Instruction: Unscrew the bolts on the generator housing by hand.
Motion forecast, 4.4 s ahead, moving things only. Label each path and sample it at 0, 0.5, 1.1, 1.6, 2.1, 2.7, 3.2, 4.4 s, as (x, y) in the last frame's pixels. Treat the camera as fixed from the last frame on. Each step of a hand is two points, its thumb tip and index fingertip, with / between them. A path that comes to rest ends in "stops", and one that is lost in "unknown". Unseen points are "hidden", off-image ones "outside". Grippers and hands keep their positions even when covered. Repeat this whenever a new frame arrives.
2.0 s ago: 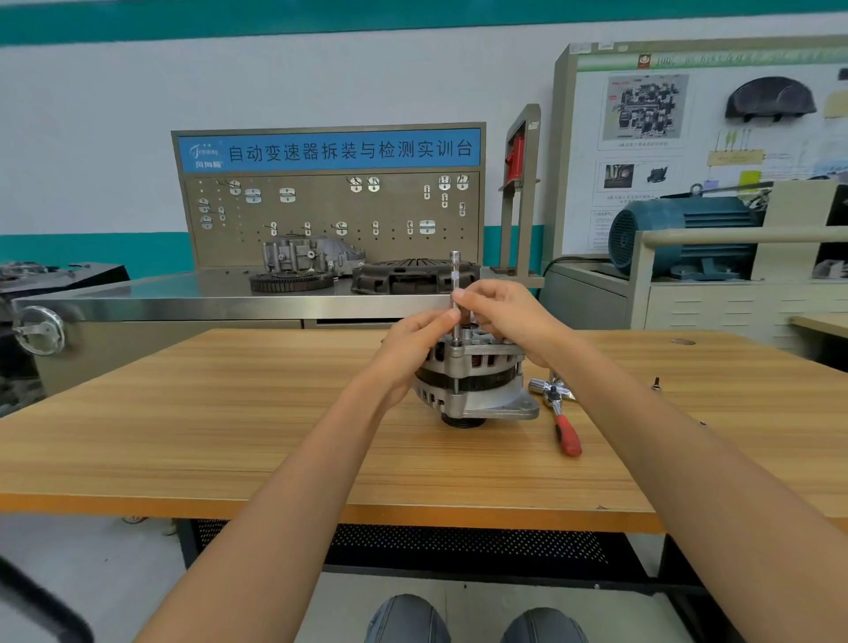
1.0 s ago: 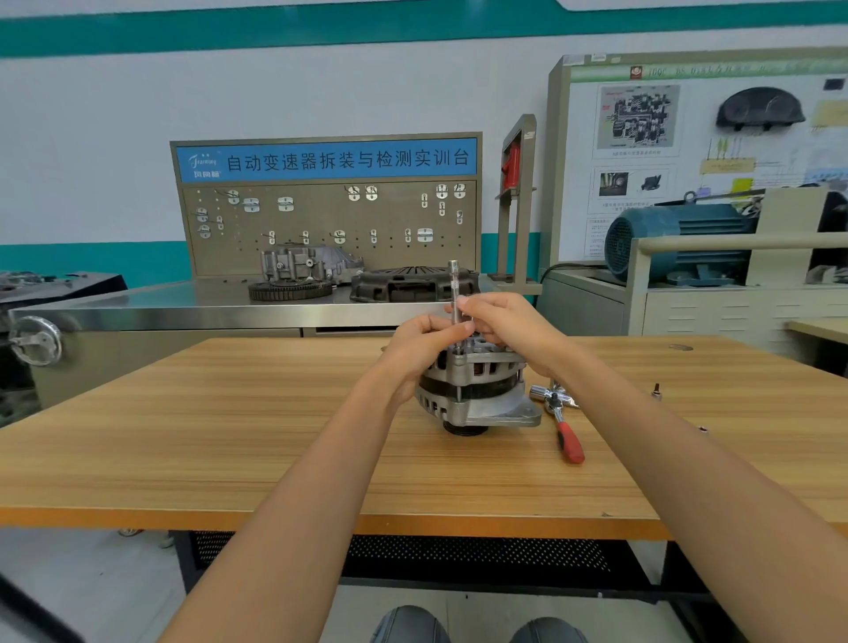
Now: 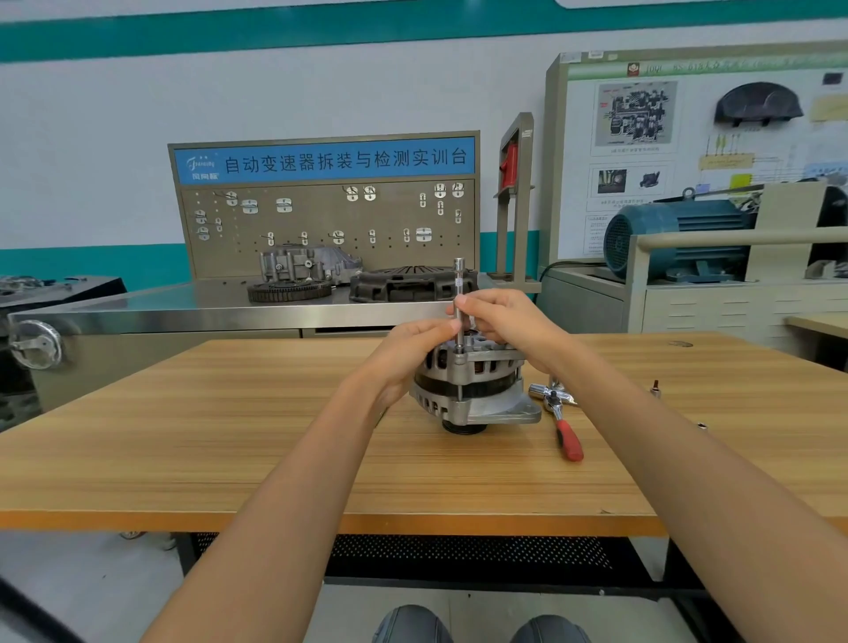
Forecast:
chrome socket extension bar: (460, 300) (457, 298) (456, 297) (454, 298) (451, 300) (449, 300) (460, 287) (491, 287)
long steel housing bolt: (460, 381) (458, 381) (457, 381) (457, 381) (456, 380) (454, 381) (453, 374) (444, 318)
left hand: (459, 317)/(470, 322) (462, 319)/(475, 322) (463, 318)/(470, 320) (471, 320)/(461, 331) (466, 323)/(463, 334) (464, 321)/(461, 330) (456, 339)/(464, 331) (461, 309)/(462, 305)
right hand: (458, 295)/(443, 308) (450, 297)/(446, 313) (448, 296)/(448, 309) (445, 298)/(448, 308) (448, 296)/(437, 302) (446, 298)/(435, 304) (461, 287)/(441, 294) (488, 281)/(472, 296)

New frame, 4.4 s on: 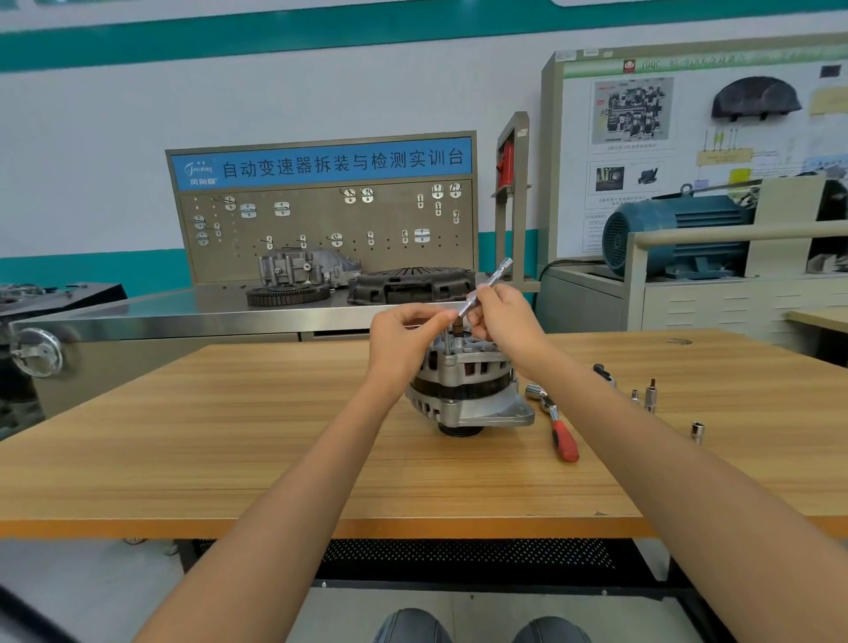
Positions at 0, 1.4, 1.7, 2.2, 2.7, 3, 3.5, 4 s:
chrome socket extension bar: (484, 289) (464, 299) (472, 291) (517, 302) (500, 302) (467, 312) stops
long steel housing bolt: (432, 322) (385, 407) (381, 407) (382, 417) stops
left hand: (453, 312)/(454, 308) (389, 401)/(371, 410) (383, 400)/(369, 404) (435, 329)/(430, 318) (423, 321)/(434, 309) (424, 335)/(444, 323) (464, 293)/(481, 314) (468, 300)/(480, 302)
right hand: (480, 283)/(465, 298) (458, 306)/(455, 319) (468, 295)/(459, 305) (515, 302)/(500, 308) (492, 302)/(480, 312) (461, 313)/(449, 311) stops

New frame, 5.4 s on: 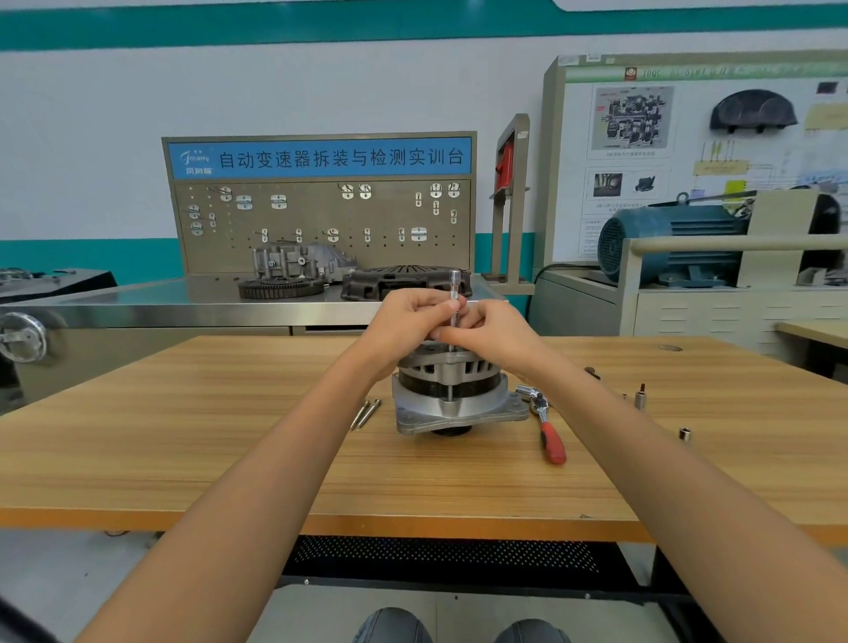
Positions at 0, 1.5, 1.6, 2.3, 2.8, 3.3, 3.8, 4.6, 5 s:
left hand: (457, 304)/(470, 302) (456, 308)/(448, 313) (459, 307)/(443, 313) (457, 307)/(455, 313) (456, 301)/(460, 315) (460, 309)/(450, 317) (456, 304)/(463, 317) (459, 301)/(466, 311) (456, 305)/(466, 308)
right hand: (431, 330)/(457, 346) (428, 333)/(438, 341) (426, 329)/(440, 335) (433, 330)/(436, 337) (430, 328)/(438, 338) (428, 331)/(439, 331) (432, 329)/(440, 335) (429, 327)/(446, 340) (433, 327)/(448, 344)

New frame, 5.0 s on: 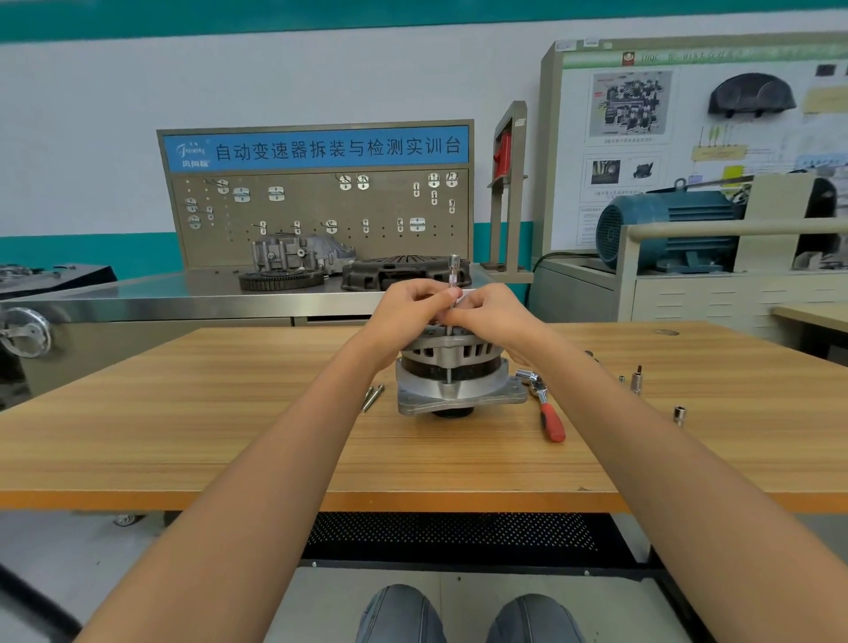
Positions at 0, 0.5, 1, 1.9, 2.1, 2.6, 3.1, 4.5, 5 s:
left hand: (457, 290)/(467, 292) (457, 292)/(454, 296) (452, 296)/(466, 289) (461, 297)/(451, 300) (458, 300)/(450, 303) (442, 306)/(449, 304) (440, 304)/(448, 307) (440, 309)/(461, 304) (443, 307)/(464, 297)
right hand: (435, 312)/(450, 328) (432, 312)/(449, 324) (437, 311)/(442, 323) (442, 284)/(450, 299) (416, 266)/(446, 270) (426, 251)/(433, 271) (429, 247)/(437, 258) (431, 251)/(437, 265) (440, 248)/(433, 268)

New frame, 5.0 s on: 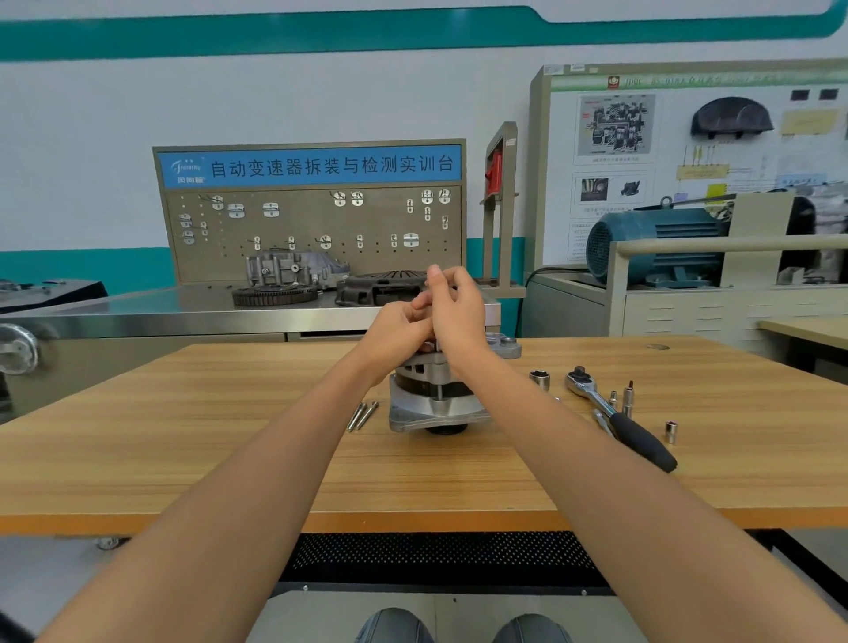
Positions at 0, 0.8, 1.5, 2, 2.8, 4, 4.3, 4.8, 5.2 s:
left hand: (436, 324)/(457, 315) (440, 328)/(436, 335) (435, 319)/(451, 321) (438, 325)/(439, 325) (442, 321)/(456, 310) (443, 322)/(454, 315) (445, 322)/(451, 317) (445, 318)/(452, 314) (450, 324)/(448, 328)
right hand: (433, 266)/(426, 286) (443, 264)/(421, 292) (428, 274)/(415, 279) (434, 271)/(413, 282) (423, 279)/(424, 283) (431, 273)/(421, 285) (432, 273)/(420, 289) (430, 275)/(414, 289) (429, 286)/(431, 288)

